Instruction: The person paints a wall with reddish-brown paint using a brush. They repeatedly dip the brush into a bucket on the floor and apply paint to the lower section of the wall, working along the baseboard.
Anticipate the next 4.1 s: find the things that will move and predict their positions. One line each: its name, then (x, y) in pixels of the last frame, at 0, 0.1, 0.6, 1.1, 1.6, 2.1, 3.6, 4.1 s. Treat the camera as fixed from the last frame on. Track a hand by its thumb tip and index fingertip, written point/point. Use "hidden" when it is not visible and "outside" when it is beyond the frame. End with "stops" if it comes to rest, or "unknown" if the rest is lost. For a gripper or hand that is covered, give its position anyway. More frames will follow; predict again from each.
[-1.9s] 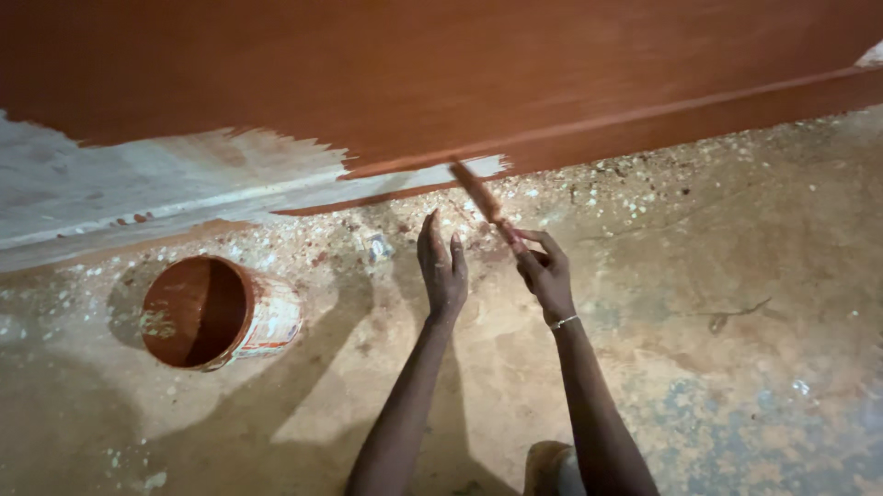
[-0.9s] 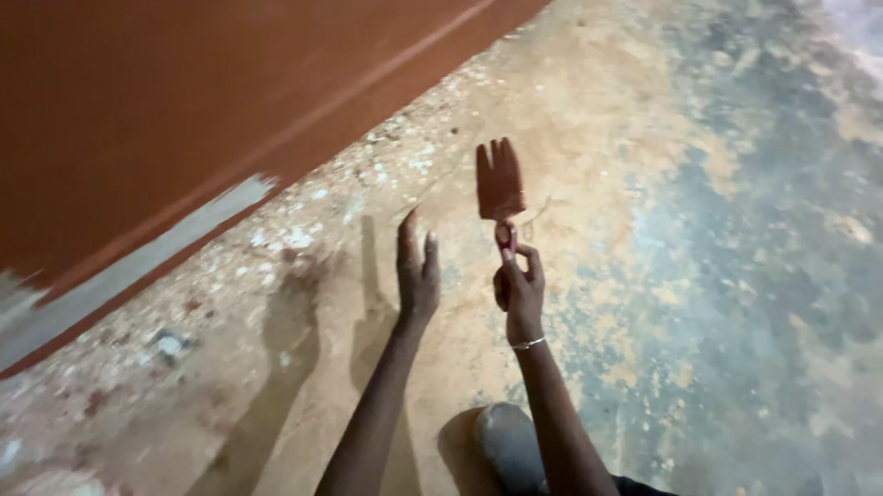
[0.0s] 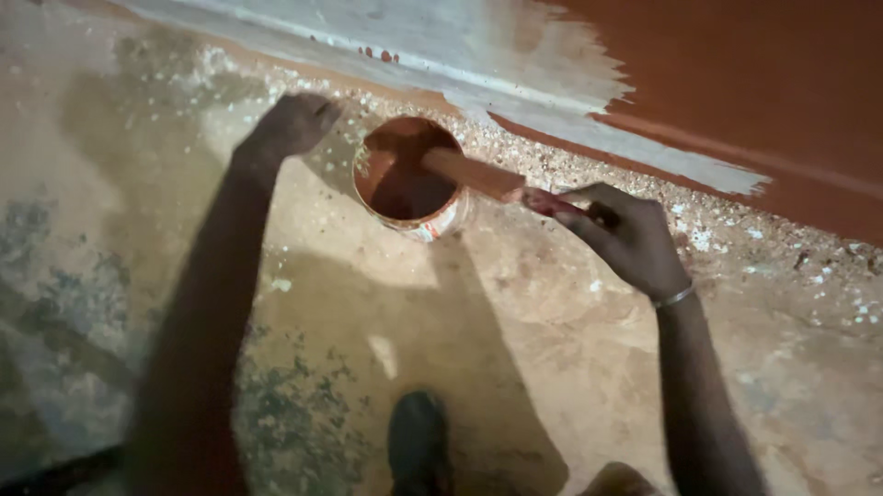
paintbrush with red handle: (513, 190) (477, 185) (407, 161) (428, 161) (490, 160) (482, 163) (673, 268) (704, 248)
left hand: (344, 109)/(337, 115) (330, 118)/(326, 131) (355, 131)/(362, 146) (350, 130)/(353, 144) (349, 137)/(350, 151) (356, 149)/(359, 144) (580, 230)/(585, 210) (622, 252)/(625, 238)
right hand: (563, 217)/(565, 198) (509, 201)/(517, 183) (413, 166)/(421, 160) (446, 171)/(445, 152) (530, 173)/(519, 151) (520, 161)/(525, 182) (661, 301)/(668, 294) (699, 292)/(716, 284)

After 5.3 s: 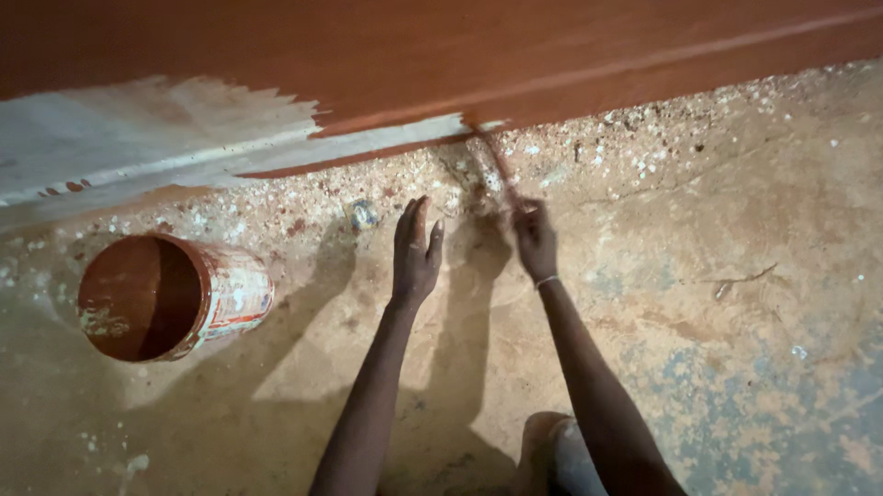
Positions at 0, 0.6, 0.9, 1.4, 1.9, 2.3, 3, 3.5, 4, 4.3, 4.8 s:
paintbrush with red handle: (504, 176) (514, 178) (528, 170) (574, 164) (583, 169) (472, 177) (477, 161) (358, 199) (373, 176) (418, 163) (382, 197)
left hand: (439, 225)/(424, 197) (441, 224)/(429, 198) (443, 225)/(432, 199) (434, 228)/(423, 204) (419, 233)/(408, 211) (417, 234)/(407, 211) (392, 239)/(379, 213) (369, 239)/(359, 217) (344, 233)/(328, 203) (331, 221)/(316, 194) (373, 215)/(361, 187)
right hand: (520, 214)/(528, 201) (519, 215)/(524, 203) (527, 213)/(536, 200) (554, 201)/(565, 192) (557, 204)/(570, 194) (498, 219)/(503, 202) (484, 208)/(489, 191) (403, 227)/(402, 207) (403, 221)/(404, 202) (424, 207)/(429, 204) (423, 230)/(425, 209)

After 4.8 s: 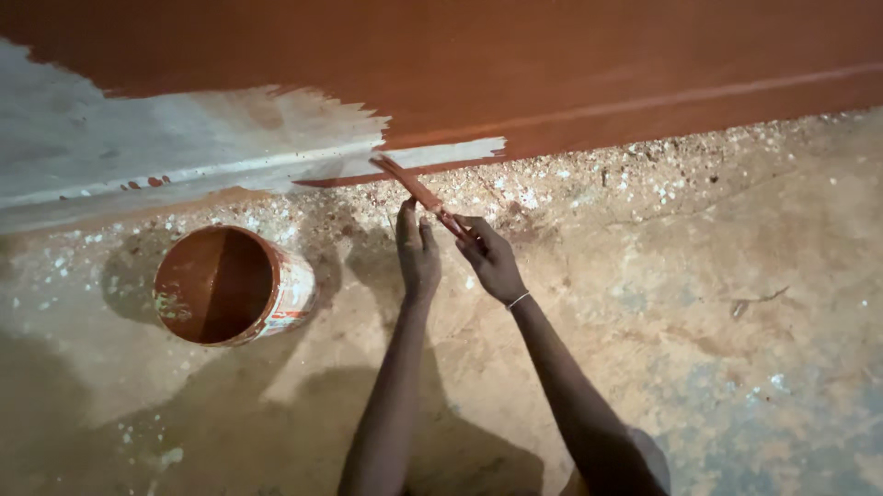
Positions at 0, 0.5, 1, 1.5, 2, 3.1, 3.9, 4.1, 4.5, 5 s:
paintbrush with red handle: (432, 205) (601, 151) (693, 148) (606, 167) (538, 203) (527, 203) (506, 191) (599, 174) (438, 203) (511, 168)
left hand: (425, 221)/(414, 196) (474, 224)/(465, 198) (500, 229)/(496, 204) (509, 234)/(500, 210) (513, 231)/(506, 207) (509, 231)/(500, 210) (479, 235)/(470, 214) (472, 234)/(460, 210) (392, 238)/(389, 218) (401, 230)/(403, 209)
right hand: (469, 235)/(470, 216) (592, 191)/(600, 180) (664, 181)/(676, 169) (608, 206)/(612, 189) (565, 234)/(562, 215) (551, 228)/(550, 209) (534, 225)/(533, 204) (583, 213)/(594, 197) (472, 236)/(467, 214) (509, 214)/(517, 194)

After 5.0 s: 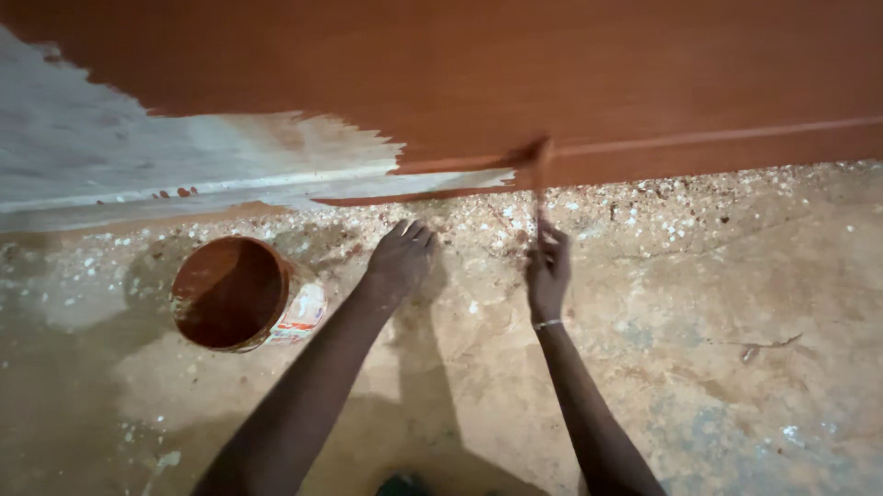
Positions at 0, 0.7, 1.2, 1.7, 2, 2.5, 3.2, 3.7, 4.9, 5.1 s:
paintbrush with red handle: (539, 204) (495, 201) (520, 203) (467, 192) (451, 188) (484, 194) (489, 193) (511, 177) (529, 202) (694, 172)
left hand: (425, 255)/(429, 234) (414, 253)/(420, 236) (399, 255)/(401, 237) (395, 252)/(395, 243) (398, 259)/(398, 249) (392, 265)/(394, 247) (401, 260)/(401, 248) (396, 258)/(401, 238) (448, 235)/(468, 214) (479, 259)/(492, 232)
right hand: (534, 249)/(543, 230) (496, 246)/(508, 229) (498, 240)/(513, 225) (464, 246)/(471, 228) (447, 242)/(456, 225) (460, 238)/(477, 219) (459, 238)/(477, 218) (493, 228)/(508, 208) (548, 238)/(546, 221) (673, 221)/(686, 201)

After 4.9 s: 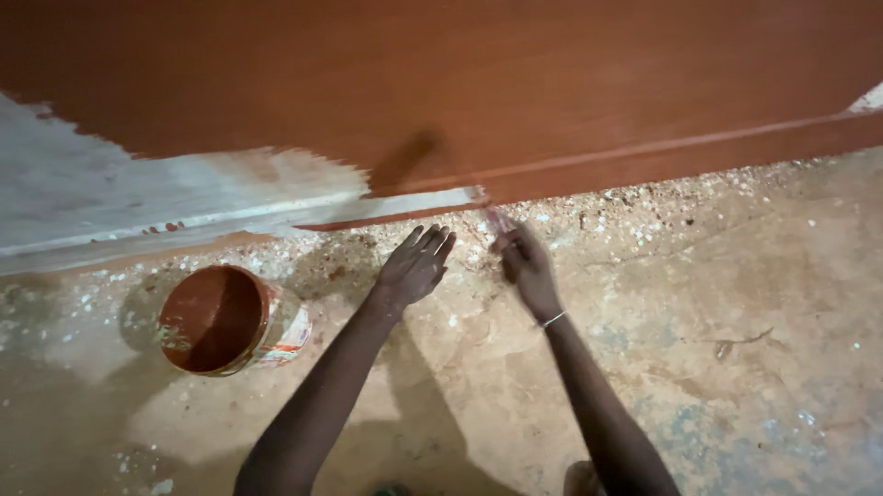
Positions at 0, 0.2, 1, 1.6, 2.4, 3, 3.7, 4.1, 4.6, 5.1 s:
paintbrush with red handle: (488, 208) (641, 171) (612, 208) (646, 199) (718, 179) (778, 170) (725, 204) (551, 233) (562, 219) (624, 220)
left hand: (418, 244)/(435, 223) (450, 266)/(460, 238) (460, 284)/(468, 259) (491, 273)/(499, 246) (527, 260)/(529, 231) (556, 250)/(568, 223) (534, 263)/(541, 233) (509, 266)/(511, 244) (491, 273)/(494, 254) (487, 275)/(491, 254)
right hand: (509, 241)/(506, 225) (625, 219)/(636, 199) (597, 240)/(606, 224) (639, 236)/(648, 217) (699, 216)/(710, 196) (747, 208)/(764, 188) (700, 233)/(710, 218) (581, 258)/(577, 239) (575, 255)/(575, 238) (608, 249)/(615, 235)

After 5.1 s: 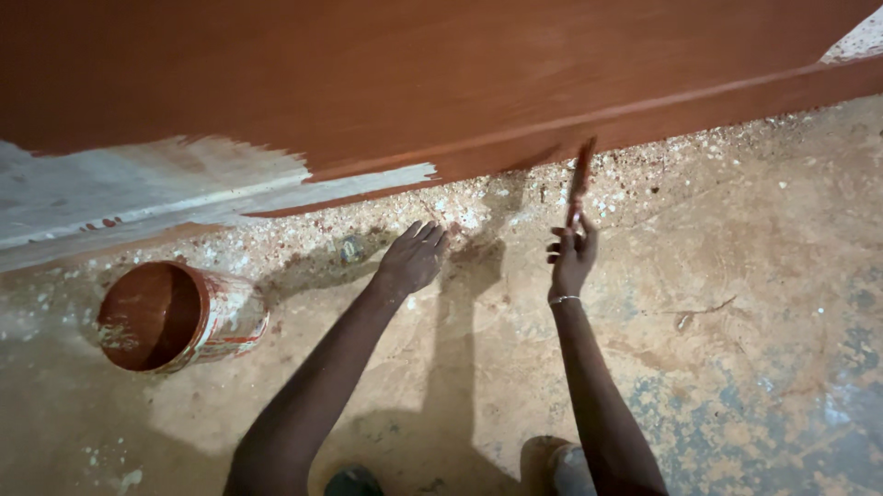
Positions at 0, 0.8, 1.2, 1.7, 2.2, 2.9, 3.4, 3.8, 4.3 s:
paintbrush with red handle: (577, 197) (492, 196) (578, 170) (480, 186) (457, 172) (379, 167) (432, 158) (234, 177) (546, 143)
left hand: (436, 257)/(442, 236) (416, 266)/(421, 243) (423, 263)/(424, 245) (430, 250)/(436, 227) (430, 246)/(432, 226) (385, 249)/(391, 228) (354, 250)/(356, 224) (374, 243)/(377, 221) (388, 254)/(392, 227)
right hand: (559, 228)/(568, 213) (503, 238)/(507, 221) (569, 211)/(579, 193) (516, 223)/(512, 204) (486, 226)/(484, 201) (399, 222)/(395, 207) (418, 217)/(435, 189) (288, 243)/(286, 209) (518, 193)/(538, 169)

